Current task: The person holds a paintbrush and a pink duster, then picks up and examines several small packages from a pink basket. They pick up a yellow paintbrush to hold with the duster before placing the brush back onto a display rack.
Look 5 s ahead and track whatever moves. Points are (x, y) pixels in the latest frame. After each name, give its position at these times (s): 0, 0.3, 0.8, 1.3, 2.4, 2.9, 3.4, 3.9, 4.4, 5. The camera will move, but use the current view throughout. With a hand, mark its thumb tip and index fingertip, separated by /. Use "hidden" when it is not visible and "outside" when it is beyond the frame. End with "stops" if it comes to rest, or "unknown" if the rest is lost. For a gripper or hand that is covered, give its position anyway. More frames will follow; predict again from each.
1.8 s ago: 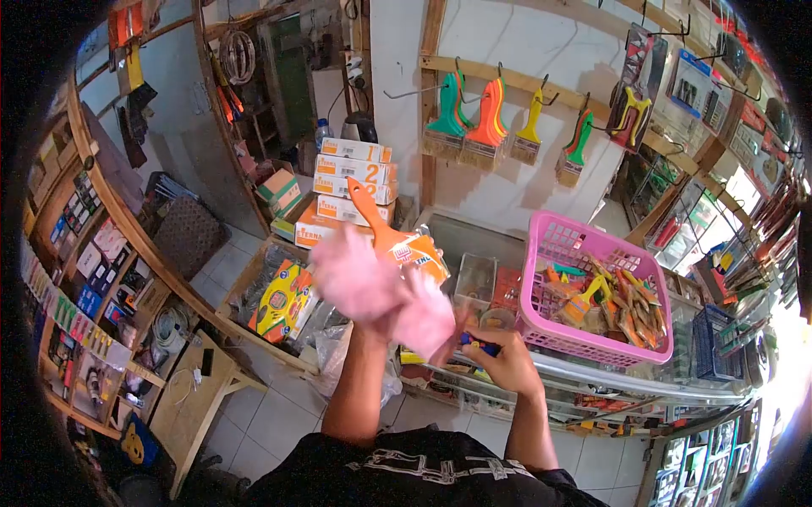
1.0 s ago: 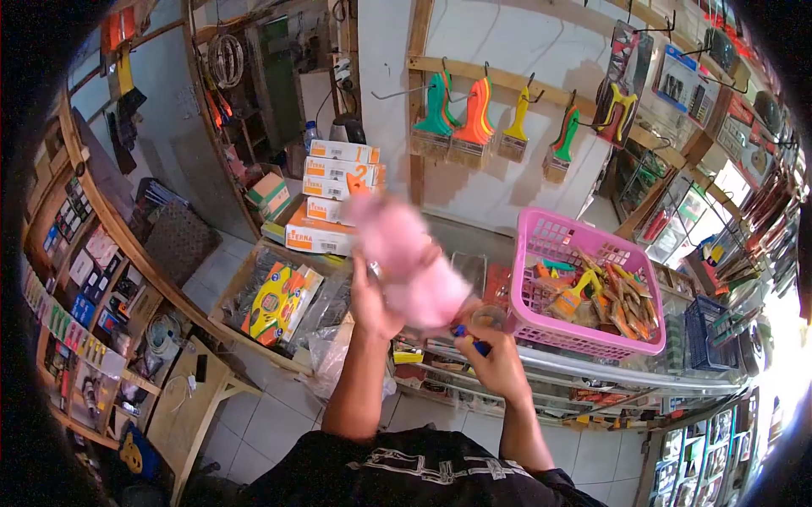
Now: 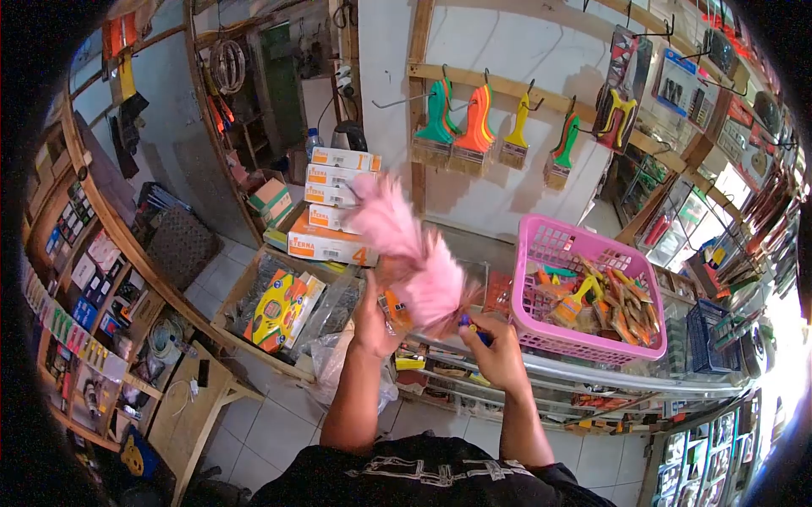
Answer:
pink feather duster: (414, 260) (426, 245) (397, 266) (384, 241) (402, 270) (425, 252) (437, 243) (431, 257) stops
wide orange paintbrush: (391, 299) (389, 283) (384, 302) (411, 300) (370, 284) (400, 300) (379, 311) (342, 285) (330, 255) (349, 202)
left hand: (364, 272)/(401, 264) (362, 270)/(401, 264) (364, 271)/(398, 265) (372, 268)/(426, 269) (345, 283)/(375, 275) (365, 295)/(403, 288) (347, 307)/(388, 300) (320, 283)/(358, 271) (317, 271)/(345, 247) (346, 235)/(348, 218)
right hand: (463, 330)/(466, 320) (466, 324)/(474, 304) (454, 327)/(455, 308) (451, 297)/(453, 280) (441, 340)/(445, 329) (450, 311)/(456, 298) (441, 301)/(448, 271) (380, 332)/(384, 289) (350, 313)/(355, 266) (375, 255)/(380, 222)

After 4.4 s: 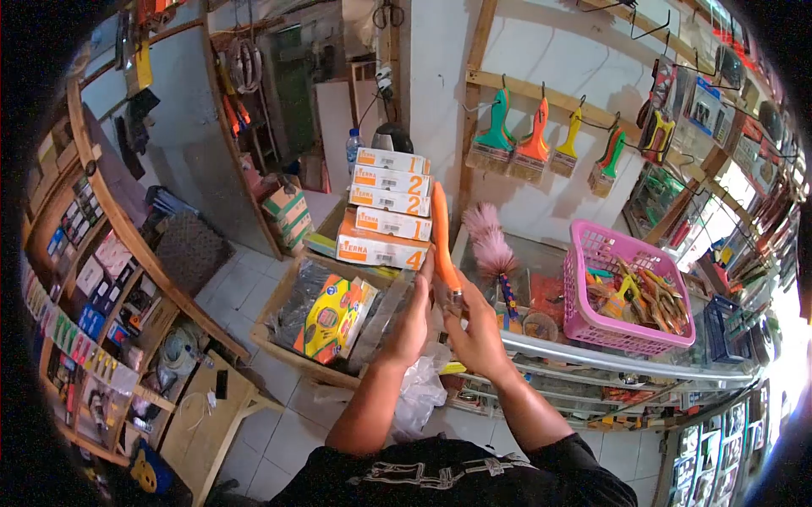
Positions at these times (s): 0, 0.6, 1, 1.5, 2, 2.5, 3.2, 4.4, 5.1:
wide orange paintbrush: (444, 256) (463, 208) (471, 168) (468, 163) (465, 161) (463, 162) (482, 143) (492, 136) (492, 136)
left hand: (417, 275)/(435, 250) (444, 237)/(441, 220) (454, 189)/(449, 176) (450, 181)/(447, 170) (447, 175)/(447, 156) (445, 175)/(452, 152) (472, 158)/(475, 144) (512, 196)/(518, 161) (618, 310)/(631, 299)
right hand: (447, 317)/(452, 269) (474, 257)/(475, 224) (480, 195)/(483, 172) (478, 185)/(482, 163) (479, 182)/(488, 149) (478, 184)/(477, 154) (487, 179)/(491, 143) (508, 216)/(516, 188) (635, 305)/(640, 291)

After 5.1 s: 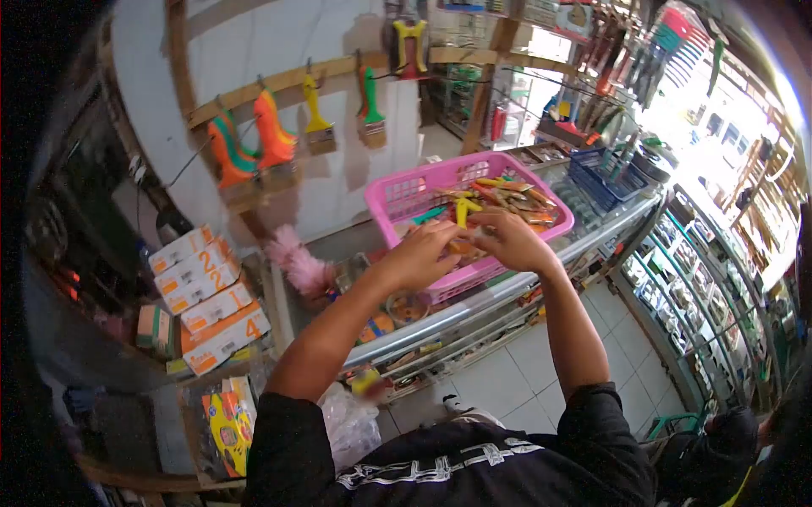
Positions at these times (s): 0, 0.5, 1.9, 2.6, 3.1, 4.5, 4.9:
wide yellow paintbrush: hidden hidden hidden (480, 202) (508, 187) (308, 342) (294, 347)
left hand: (457, 261)/(467, 238) (472, 259)/(475, 243) (481, 223)/(465, 205) (471, 187)/(474, 191) (497, 190)/(499, 170) (310, 368)/(298, 366) (302, 374)/(292, 372)
right hand: (475, 240)/(474, 220) (498, 234)/(484, 223) (501, 205)/(492, 193) (498, 199)/(492, 193) (515, 192)/(514, 168) (330, 303)/(329, 277) (331, 306)/(333, 282)

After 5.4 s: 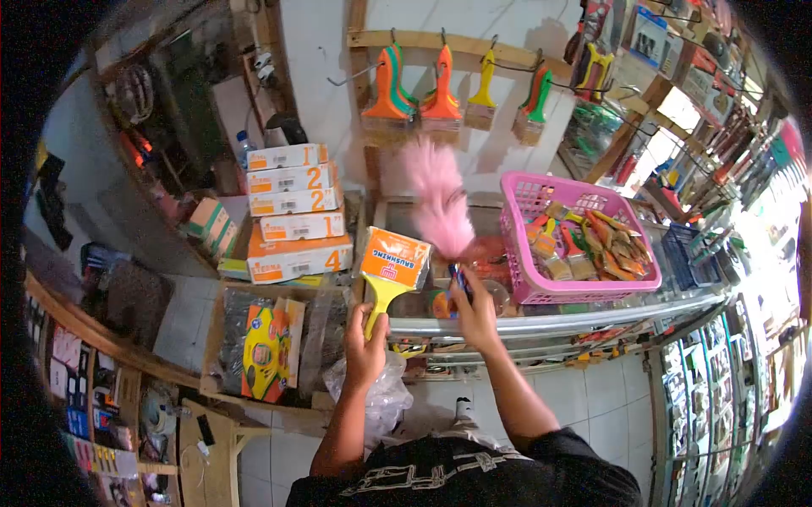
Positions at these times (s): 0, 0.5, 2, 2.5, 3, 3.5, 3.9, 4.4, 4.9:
pink feather duster: (441, 209) (513, 265) (500, 287) (523, 277) (514, 271) (551, 246) (543, 249) (523, 248) (502, 266)
wide yellow paintbrush: (387, 281) (506, 267) (530, 242) (540, 243) (539, 239) (526, 260) (532, 270) (532, 261) (514, 246)
left hand: (382, 315)/(380, 310) (480, 290)/(490, 285) (502, 275)/(509, 266) (515, 277)/(525, 271) (508, 278)/(519, 270) (520, 279)/(518, 264) (537, 295)/(529, 267) (529, 302)/(523, 279) (505, 301)/(496, 275)
right hand: (454, 287)/(456, 271) (565, 344)/(569, 322) (582, 332)/(581, 313) (590, 332)/(593, 314) (586, 331)/(589, 313) (587, 335)/(589, 320) (584, 335)/(588, 318) (578, 331)/(582, 312) (575, 326)/(576, 307)

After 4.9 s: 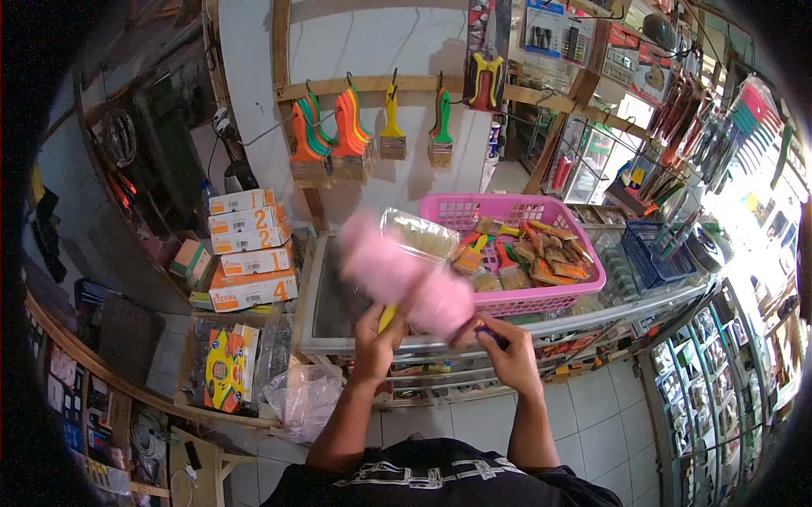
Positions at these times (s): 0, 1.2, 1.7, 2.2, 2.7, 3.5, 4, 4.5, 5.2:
pink feather duster: (410, 284) (491, 208) (442, 227) (514, 233) (369, 306) (378, 268) (354, 256) (377, 255) (369, 240)
wide yellow paintbrush: (409, 264) (408, 287) (417, 320) (438, 290) (357, 300) (342, 306) (325, 304) (315, 300) (330, 306)
left hand: (401, 315)/(397, 292) (393, 325)/(391, 310) (397, 293)/(385, 274) (420, 331)/(417, 310) (328, 334)/(326, 309) (321, 332)/(311, 311) (313, 334)/(299, 318) stops
right hand: (479, 335)/(482, 318) (502, 298)/(502, 291) (456, 345)/(462, 316) (446, 321)/(462, 306) (440, 356)/(441, 339) (436, 330)/(436, 315) (414, 335)/(414, 315) (435, 332)/(437, 318) (417, 327)/(421, 319)

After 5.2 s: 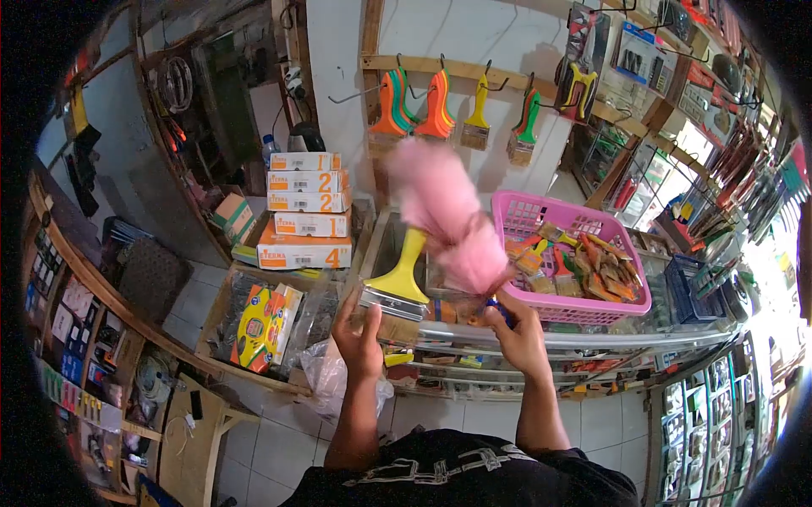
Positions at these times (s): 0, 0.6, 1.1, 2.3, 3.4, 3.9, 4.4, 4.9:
pink feather duster: (452, 222) (422, 270) (509, 197) (479, 203) (460, 234) (487, 231) (527, 247) (582, 274)
wide yellow paintbrush: (401, 281) (400, 282) (419, 283) (443, 307) (402, 271) (422, 270) (482, 266) (550, 278)
left hand: (375, 305)/(364, 286) (377, 306)/(359, 283) (401, 312)/(381, 290) (413, 310)/(426, 293) (373, 294)/(378, 275) (391, 294)/(396, 276) (462, 288)/(457, 269) (533, 303)/(528, 285)
right hand: (484, 317)/(487, 310) (489, 323)/(494, 307) (498, 289)/(492, 293) (457, 319)/(468, 306) (491, 322)/(496, 313) (509, 323)/(512, 312) (556, 331)/(561, 315) (608, 343)/(609, 333)

